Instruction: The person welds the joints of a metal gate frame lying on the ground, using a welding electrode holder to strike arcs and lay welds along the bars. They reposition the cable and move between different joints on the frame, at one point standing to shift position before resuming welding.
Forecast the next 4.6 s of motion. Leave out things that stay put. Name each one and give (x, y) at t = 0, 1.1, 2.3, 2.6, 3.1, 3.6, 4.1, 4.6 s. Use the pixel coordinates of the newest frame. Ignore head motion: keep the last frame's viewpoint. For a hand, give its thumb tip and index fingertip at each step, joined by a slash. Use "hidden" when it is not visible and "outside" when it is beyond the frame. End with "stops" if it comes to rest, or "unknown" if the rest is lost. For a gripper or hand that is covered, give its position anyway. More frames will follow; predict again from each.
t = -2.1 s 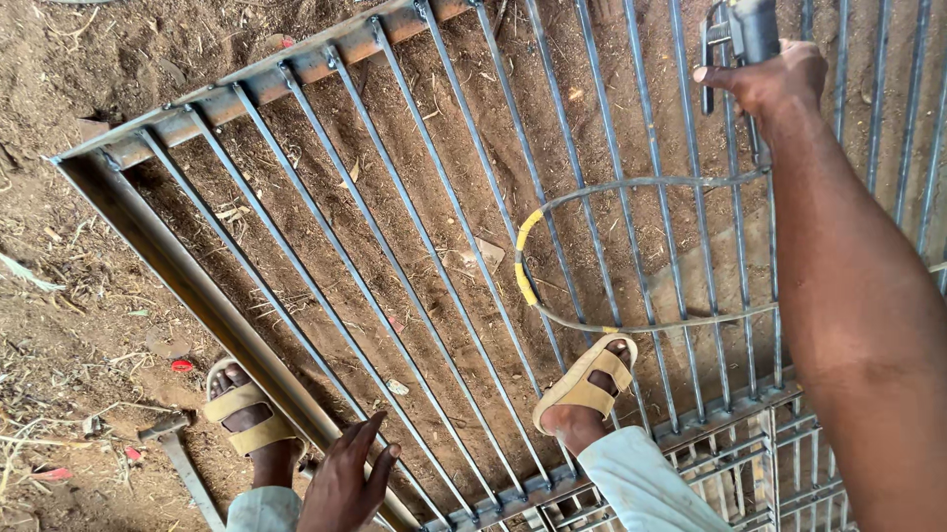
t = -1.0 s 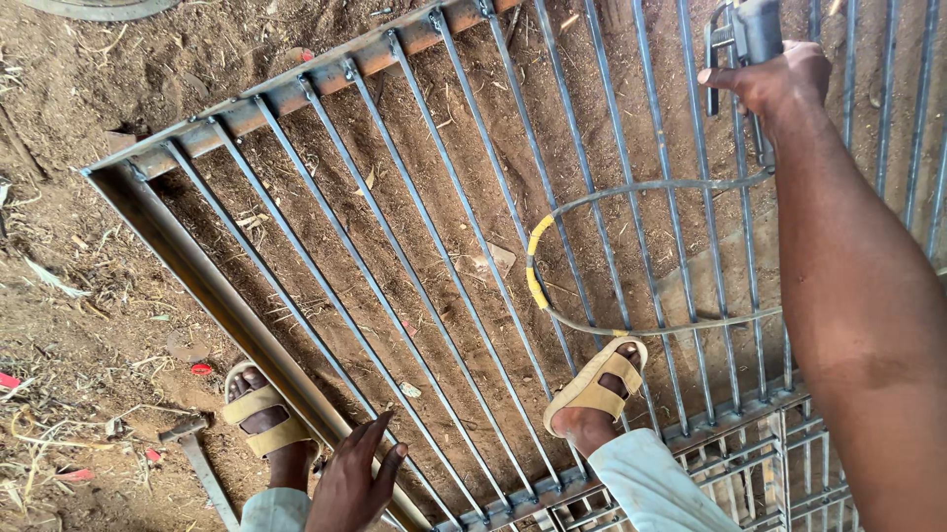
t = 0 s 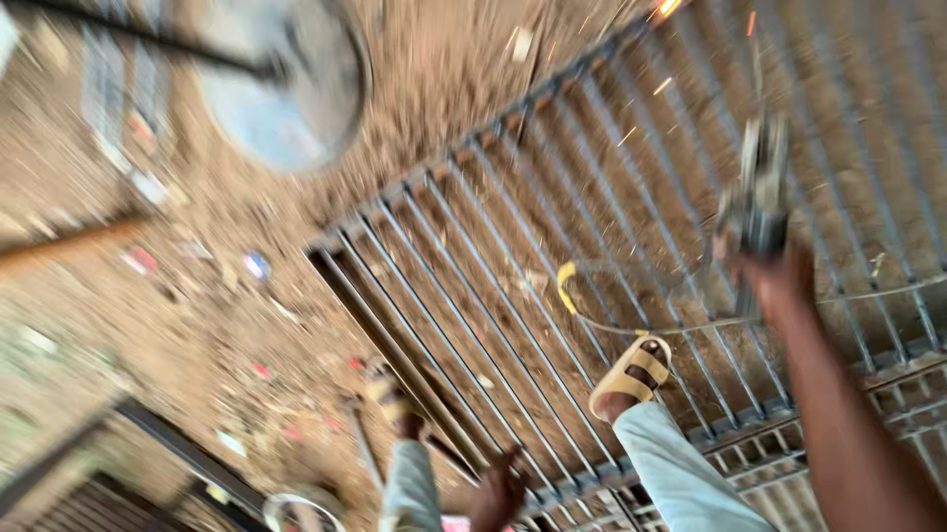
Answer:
black welding electrode holder: (762, 207) outside outside outside outside outside outside outside
welding cable with yellow tape: (565, 287) (737, 107) hidden outside outside outside outside outside
left hand: (528, 464)/(517, 436) outside unknown
right hand: (715, 250)/(736, 239) outside outside outside outside outside outside outside

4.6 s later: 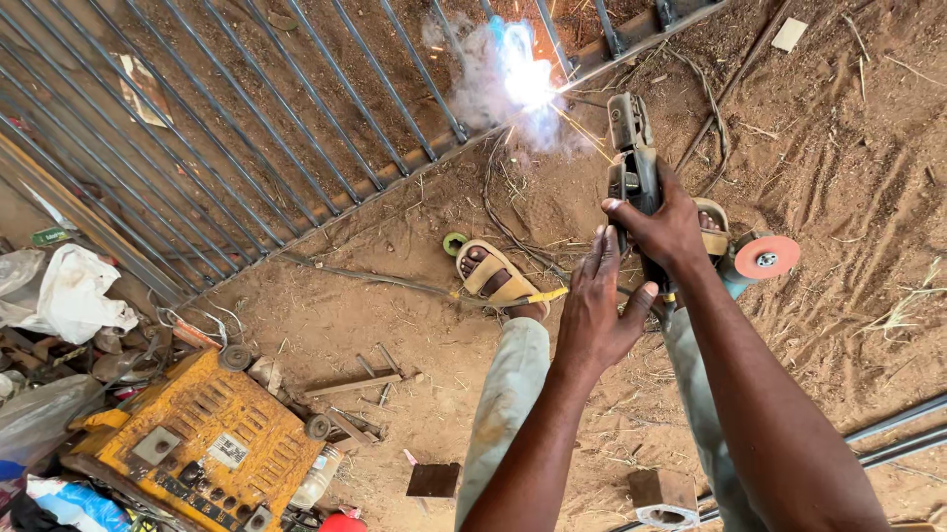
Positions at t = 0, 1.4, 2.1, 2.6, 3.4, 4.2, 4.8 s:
black welding electrode holder: (638, 183) (633, 181) (631, 172) (639, 166) (609, 184) stops
left hand: (655, 287)/(604, 229) (653, 285)/(604, 222) (658, 280)/(602, 221) (671, 276)/(603, 219) (643, 290)/(584, 241) stops
right hand: (606, 208)/(660, 156) (603, 206)/(654, 151) (601, 201)/(655, 141) (611, 198)/(670, 135) (592, 198)/(617, 162) stops

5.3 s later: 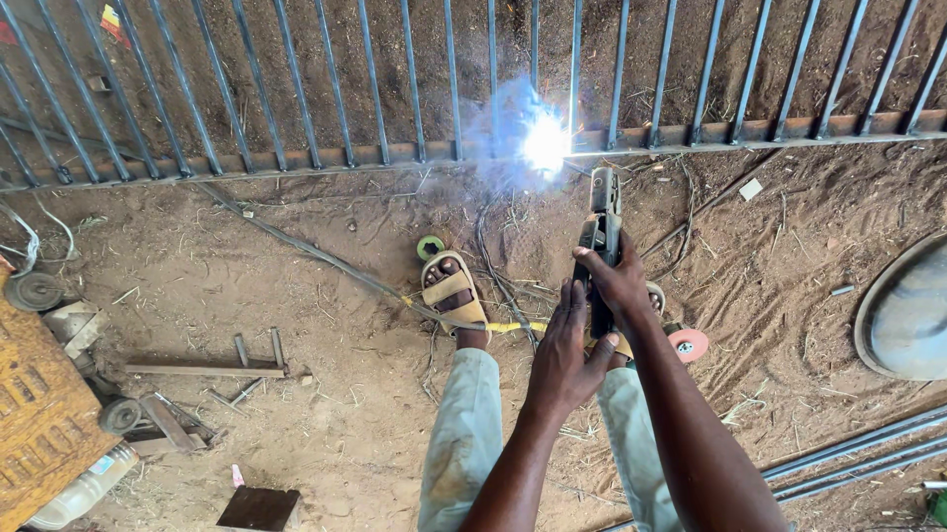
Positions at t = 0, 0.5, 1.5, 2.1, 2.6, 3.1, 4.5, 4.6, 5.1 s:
black welding electrode holder: (602, 241) (601, 239) (596, 231) (560, 231) (566, 235) (565, 242) stops
welding cable with yellow tape: (509, 327) (506, 325) (502, 325) (495, 323) (498, 333) (485, 335) (491, 320) stops
left hand: (618, 336)/(573, 281) (614, 335)/(572, 281) (608, 323)/(565, 269) (582, 317)/(532, 275) (588, 320)/(540, 268) (578, 315)/(535, 267) (560, 323)/(517, 290) (561, 324)/(523, 289) (566, 323)/(530, 287)
right hand: (578, 252)/(598, 238) (576, 255)/(608, 233) (573, 248)/(603, 228) (535, 251)/(570, 226) (555, 234)/(567, 226) (567, 231)/(553, 238) (525, 262)/(572, 228) (530, 263)/(572, 230) (535, 255)/(561, 223)

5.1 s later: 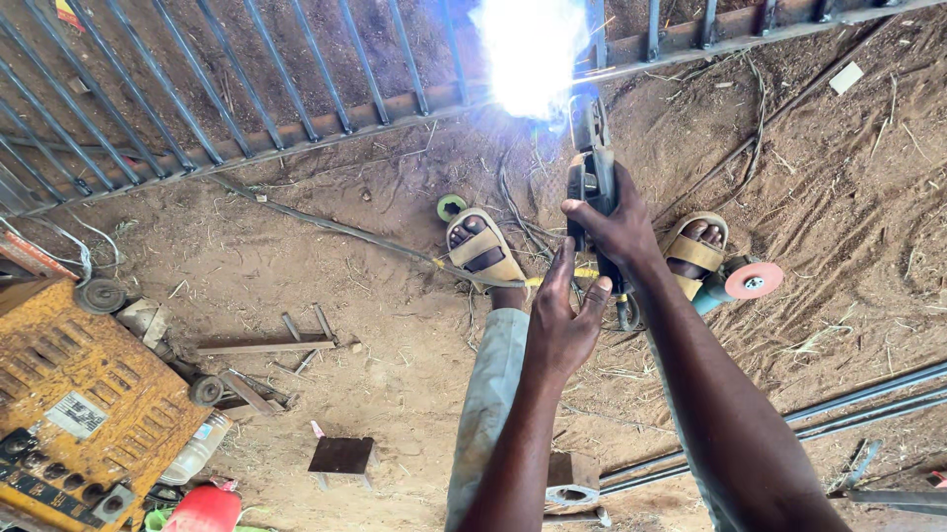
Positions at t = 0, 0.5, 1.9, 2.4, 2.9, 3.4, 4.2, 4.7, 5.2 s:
black welding electrode holder: (595, 183) (594, 179) (547, 182) (547, 181) (549, 177) (548, 176) (544, 170) (513, 175) (504, 174)
welding cable with yellow tape: (530, 281) (524, 280) (473, 278) (474, 278) (473, 278) (473, 278) (472, 277) (460, 274) (456, 273)
left hand: (609, 281)/(565, 242) (597, 273)/(555, 235) (579, 273)/(522, 240) (581, 272)/(524, 241) (584, 271)/(529, 238) (583, 269)/(529, 237) (578, 265)/(520, 232) (568, 262)/(503, 239) (560, 260)/(496, 242)
right hand: (567, 205)/(595, 161) (563, 206)/(613, 155) (522, 205)/(549, 169) (524, 204)/(554, 169) (525, 202)/(545, 170) (525, 201)/(544, 167) (523, 189)/(544, 144) (494, 201)/(517, 171) (490, 200)/(507, 172)

